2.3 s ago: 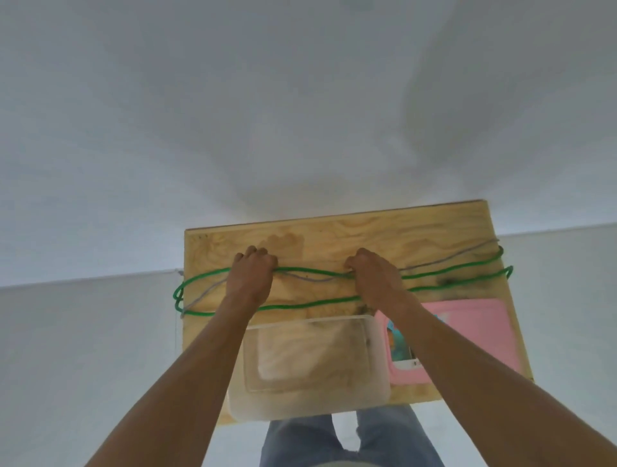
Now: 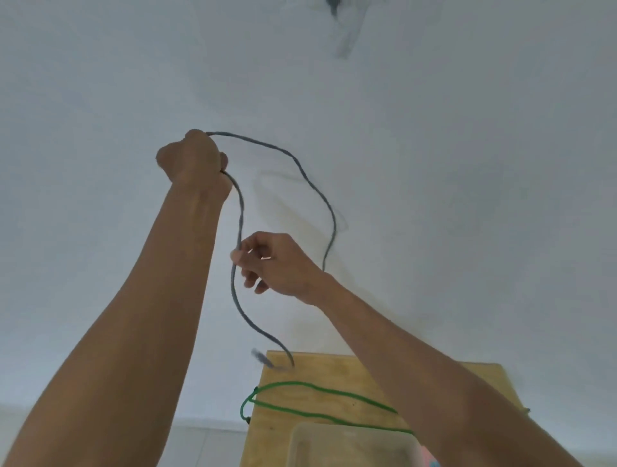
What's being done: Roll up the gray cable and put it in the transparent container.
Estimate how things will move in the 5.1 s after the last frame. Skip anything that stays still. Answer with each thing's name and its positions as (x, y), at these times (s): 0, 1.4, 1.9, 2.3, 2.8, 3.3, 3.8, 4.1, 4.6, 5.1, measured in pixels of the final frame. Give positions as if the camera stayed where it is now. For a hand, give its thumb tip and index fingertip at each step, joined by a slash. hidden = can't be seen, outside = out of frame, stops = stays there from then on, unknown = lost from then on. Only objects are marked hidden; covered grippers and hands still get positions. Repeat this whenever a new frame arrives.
gray cable: (237, 197) (388, 312) (392, 304) (415, 315) (403, 338) (396, 306) (411, 286) (389, 235) (370, 215) (391, 213)
left hand: (207, 154)/(204, 144) (333, 241)/(342, 263) (376, 245)/(383, 267) (388, 227)/(402, 243) (355, 195)/(370, 197) (361, 215)/(368, 235) (392, 207)/(410, 227) (397, 194)/(410, 200) (367, 203)/(366, 222) (408, 190)/(423, 203)
right hand: (234, 252)/(241, 257) (363, 241)/(357, 241) (370, 240)/(363, 240) (365, 231)/(357, 245) (344, 253)/(347, 275) (377, 235)/(370, 240) (379, 201)/(373, 202) (368, 241)/(368, 249) (379, 209)/(373, 209) (386, 208)/(386, 222)

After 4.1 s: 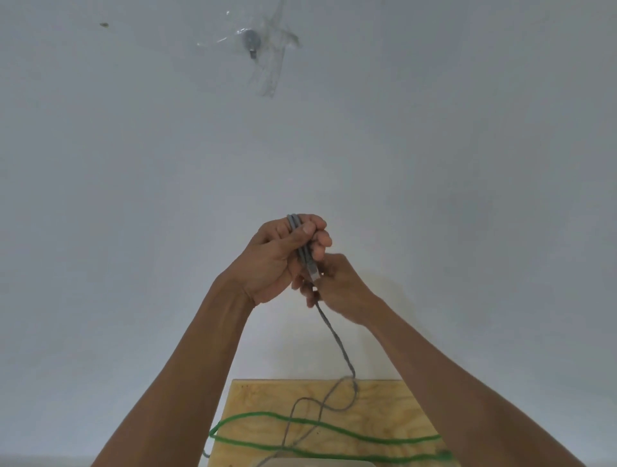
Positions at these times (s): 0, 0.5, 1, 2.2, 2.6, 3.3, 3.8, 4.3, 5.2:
gray cable: (310, 265) (295, 245) (309, 244) (310, 236) (289, 216) (314, 250) (313, 228) (301, 233) (318, 247)
left hand: (313, 226)/(326, 231) (296, 232)/(299, 250) (323, 222)/(336, 234) (324, 212)/(338, 211) (299, 200)/(313, 197) (323, 223)/(337, 246) (330, 232)/(341, 225) (314, 249)/(319, 258) (328, 233)/(344, 233)
right hand: (301, 269)/(296, 279) (303, 239)/(297, 239) (315, 237)/(311, 251) (311, 250)/(304, 261) (295, 273)/(285, 268) (320, 209)/(321, 212) (323, 262)/(312, 276) (322, 252)/(314, 255) (326, 248)/(320, 270)

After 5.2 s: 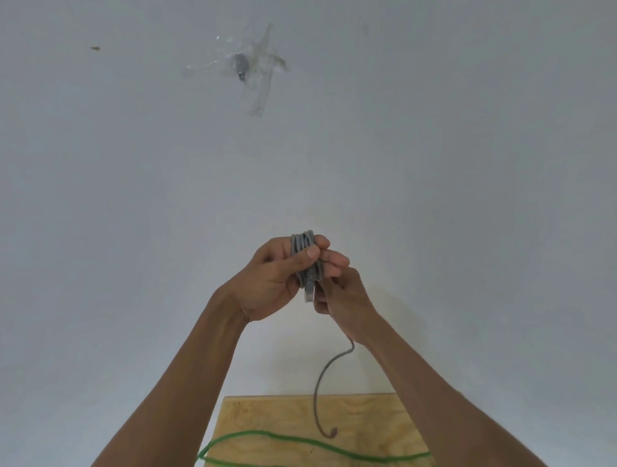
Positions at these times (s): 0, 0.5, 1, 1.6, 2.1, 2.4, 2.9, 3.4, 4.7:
gray cable: (307, 262) (302, 247) (306, 266) (318, 249) (293, 239) (305, 259) (318, 247) (304, 235) (307, 224)
left hand: (316, 249)/(332, 248) (296, 214)/(324, 230) (301, 227)/(335, 259) (311, 216)/(348, 237) (289, 212)/(313, 224) (307, 219)/(333, 260) (304, 209)/(345, 244) (291, 200)/(297, 243) (290, 177)/(286, 229)
right hand: (316, 263)/(309, 285) (303, 287)/(298, 301) (313, 243)/(312, 240) (311, 268)/(319, 284) (308, 277)/(308, 291) (311, 236)/(313, 239) (320, 229)/(314, 242) (316, 242)/(299, 251) (320, 215)/(307, 206)

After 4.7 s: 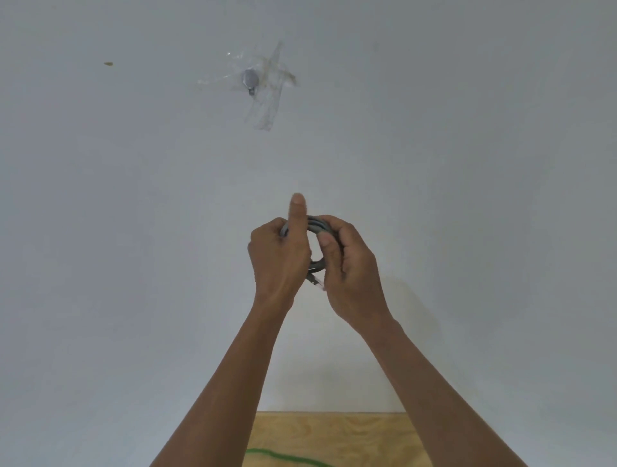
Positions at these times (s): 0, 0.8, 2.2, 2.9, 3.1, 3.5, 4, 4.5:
gray cable: (314, 241) (304, 255) (294, 276) (300, 283) (302, 286) (299, 304) (273, 383) outside
left hand: (298, 194)/(292, 246) (277, 224)/(276, 254) (288, 229)/(295, 255) (287, 243)/(286, 280) (287, 245)/(281, 284) (284, 269)/(278, 304) (266, 342)/(258, 379) (251, 431)/(266, 466)
right hand: (327, 232)/(314, 222) (312, 248)/(304, 243) (300, 273)/(291, 244) (298, 288)/(296, 266) (300, 293)/(298, 270) (308, 310)/(296, 288) (283, 378)/(277, 364) outside/(274, 465)

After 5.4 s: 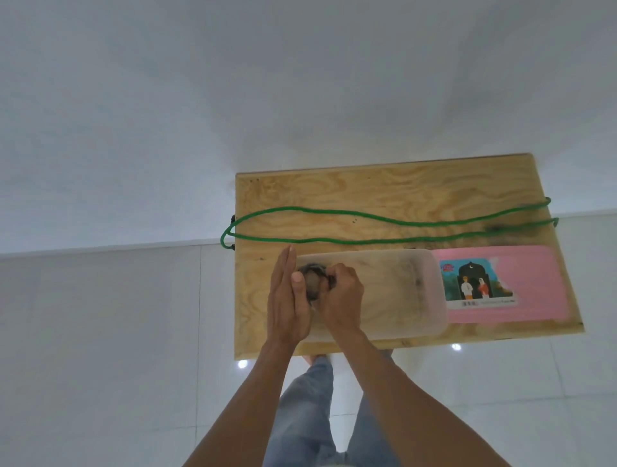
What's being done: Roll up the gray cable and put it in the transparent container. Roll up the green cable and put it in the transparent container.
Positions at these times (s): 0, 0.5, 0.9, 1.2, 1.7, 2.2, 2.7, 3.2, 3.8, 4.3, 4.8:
green cable: (386, 220) (386, 220) (386, 220) (386, 220) (386, 220) (386, 220) (386, 220) (374, 216) (365, 133) outside outside
left hand: (293, 271)/(292, 249) (294, 271)/(292, 249) (293, 271)/(291, 251) (292, 271)/(290, 250) (295, 270)/(289, 249) (289, 261)/(283, 241) (298, 215)/(295, 200) (297, 214)/(302, 201) (236, 173)/(240, 173) (145, 126)/(162, 138) outside
right hand: (325, 277)/(324, 278) (315, 281)/(329, 265) (310, 288)/(324, 266) (313, 293)/(329, 262) (315, 299)/(337, 264) (329, 306)/(355, 260) (388, 218)/(382, 208) (387, 222)/(375, 212) (392, 134)/(381, 131) outside (477, 76)/(455, 58)

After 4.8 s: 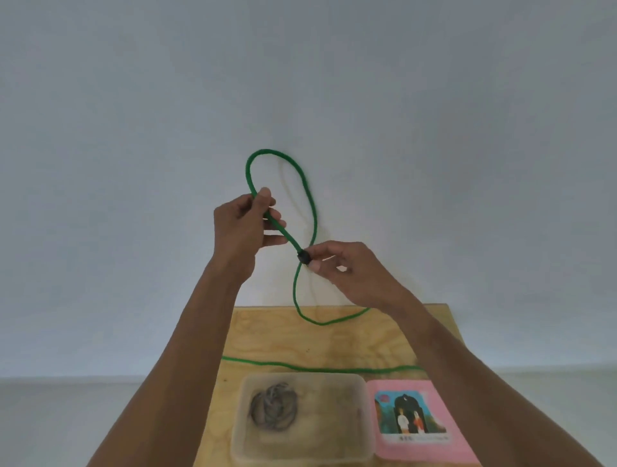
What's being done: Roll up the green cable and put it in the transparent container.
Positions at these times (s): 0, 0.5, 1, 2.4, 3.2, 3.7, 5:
green cable: (307, 188) (402, 158) (447, 3) (413, 136) (372, 134) (415, 150) (383, 116)
left hand: (267, 190)/(276, 204) (356, 178)/(371, 183) (373, 83)/(404, 94) (366, 119)/(396, 157) (345, 126)/(351, 128) (391, 134)/(406, 165) (361, 139)/(364, 157)
right hand: (310, 262)/(302, 255) (371, 241)/(364, 243) (349, 111)/(324, 104) (358, 126)/(362, 110) (359, 188)/(350, 173) (372, 133)/(365, 130) (361, 161)/(363, 152)

